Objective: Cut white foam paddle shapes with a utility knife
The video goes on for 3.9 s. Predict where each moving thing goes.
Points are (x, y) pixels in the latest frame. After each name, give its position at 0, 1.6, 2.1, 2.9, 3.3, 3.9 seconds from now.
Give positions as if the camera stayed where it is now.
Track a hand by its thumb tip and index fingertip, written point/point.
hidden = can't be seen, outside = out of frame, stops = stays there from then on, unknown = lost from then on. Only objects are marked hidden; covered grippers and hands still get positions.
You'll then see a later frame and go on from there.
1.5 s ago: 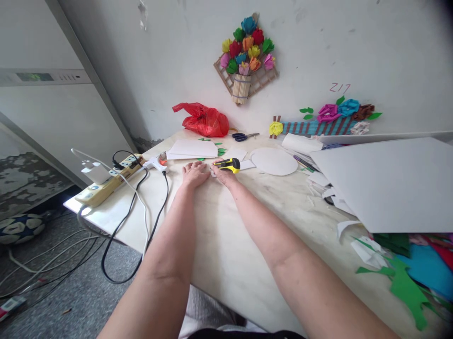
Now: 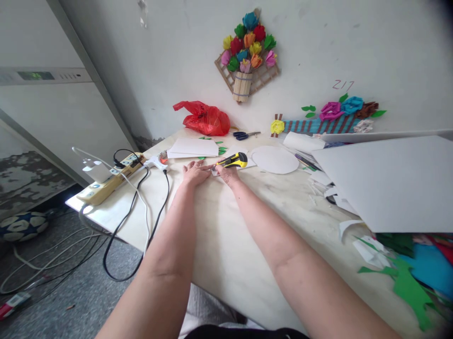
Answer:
yellow and black utility knife: (233, 161) (235, 161) (236, 160) (248, 157) (256, 164) (280, 167)
left hand: (210, 171)/(212, 165) (212, 169)/(214, 166) (213, 169)/(214, 167) (215, 172)/(212, 166) (211, 174)/(208, 168) (220, 176)/(214, 178)
right hand: (217, 167)/(216, 165) (217, 167)/(217, 168) (217, 167)/(217, 168) (227, 166)/(226, 166) (237, 163)/(237, 161) (259, 160)/(258, 158)

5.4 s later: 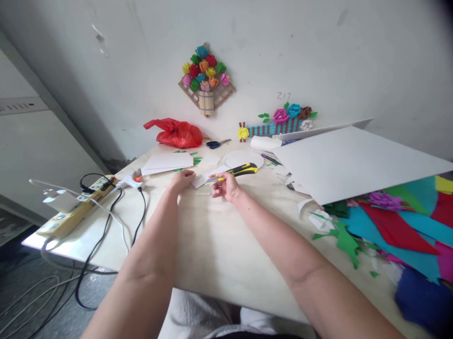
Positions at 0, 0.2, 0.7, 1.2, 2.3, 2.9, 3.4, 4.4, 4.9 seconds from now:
yellow and black utility knife: (237, 172) (252, 167) (267, 169) (264, 173) (255, 179) (229, 165) (207, 165) (207, 169) (207, 169)
white foam paddle shape: (236, 162) (236, 161) (235, 159) (225, 129) (227, 136) (211, 122) (212, 124) (251, 146) (253, 153)
left hand: (196, 175)/(194, 175) (205, 181)/(199, 176) (210, 182)/(203, 175) (205, 172)/(196, 164) (208, 174)/(201, 169) (201, 168)/(194, 166) (201, 168)/(194, 166) (216, 180)/(210, 169) (184, 165)/(199, 171)
right hand: (218, 177)/(211, 178) (237, 171)/(235, 173) (256, 170)/(258, 179) (237, 181)/(237, 183) (260, 180)/(256, 178) (228, 166)/(229, 164) (214, 164)/(213, 165) (247, 161)/(243, 164) (254, 169)/(252, 173)

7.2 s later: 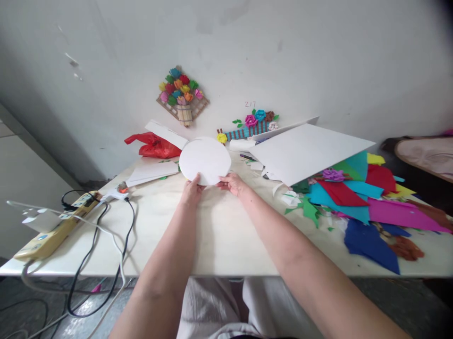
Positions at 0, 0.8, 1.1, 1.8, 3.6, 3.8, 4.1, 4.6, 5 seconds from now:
white foam paddle shape: (199, 157) (211, 161) (214, 158) (214, 163) (218, 177) stops
left hand: (199, 172)/(198, 170) (211, 180)/(210, 176) (212, 181)/(213, 177) (211, 182)/(211, 177) (216, 188)/(212, 180) (216, 187)/(212, 181) (216, 188)/(212, 181) (217, 187)/(209, 177) (221, 191)/(212, 180)

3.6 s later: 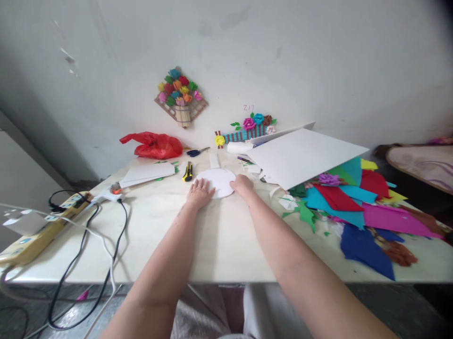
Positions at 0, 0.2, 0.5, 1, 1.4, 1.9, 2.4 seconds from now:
right hand: (232, 185)/(234, 182) (234, 182)/(235, 182) (241, 173)/(240, 175) (236, 174)/(238, 172) (227, 181)/(230, 175) stops

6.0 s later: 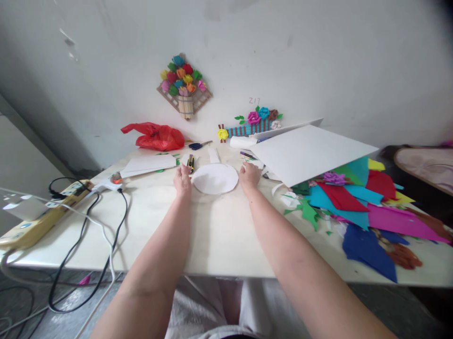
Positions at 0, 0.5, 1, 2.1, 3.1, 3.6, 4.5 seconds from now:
white foam paddle shape: (215, 175) (213, 174) (213, 166) (213, 162) (215, 163) (213, 163) (207, 160)
right hand: (243, 168)/(242, 165) (229, 176)/(234, 174) (232, 170)/(235, 161) (257, 161)/(254, 162) (275, 166)/(267, 162) (278, 165)/(271, 160) (270, 160)/(265, 157)

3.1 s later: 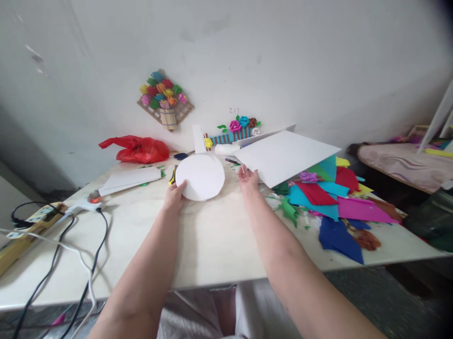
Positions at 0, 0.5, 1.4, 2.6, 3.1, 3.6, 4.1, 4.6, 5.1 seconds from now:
white foam paddle shape: (200, 172) (199, 172) (192, 170) (189, 167) (182, 166) (162, 161) (154, 161) stops
large white foam sheet: (285, 156) (287, 155) (288, 156) hidden (287, 153) (238, 134) (213, 155) (212, 160) (211, 164)
left hand: (187, 181)/(186, 179) (185, 181)/(185, 179) (179, 181)/(179, 178) (177, 179)/(175, 176) (170, 179)/(168, 175) (155, 181)/(153, 176) (147, 182)/(147, 178) stops

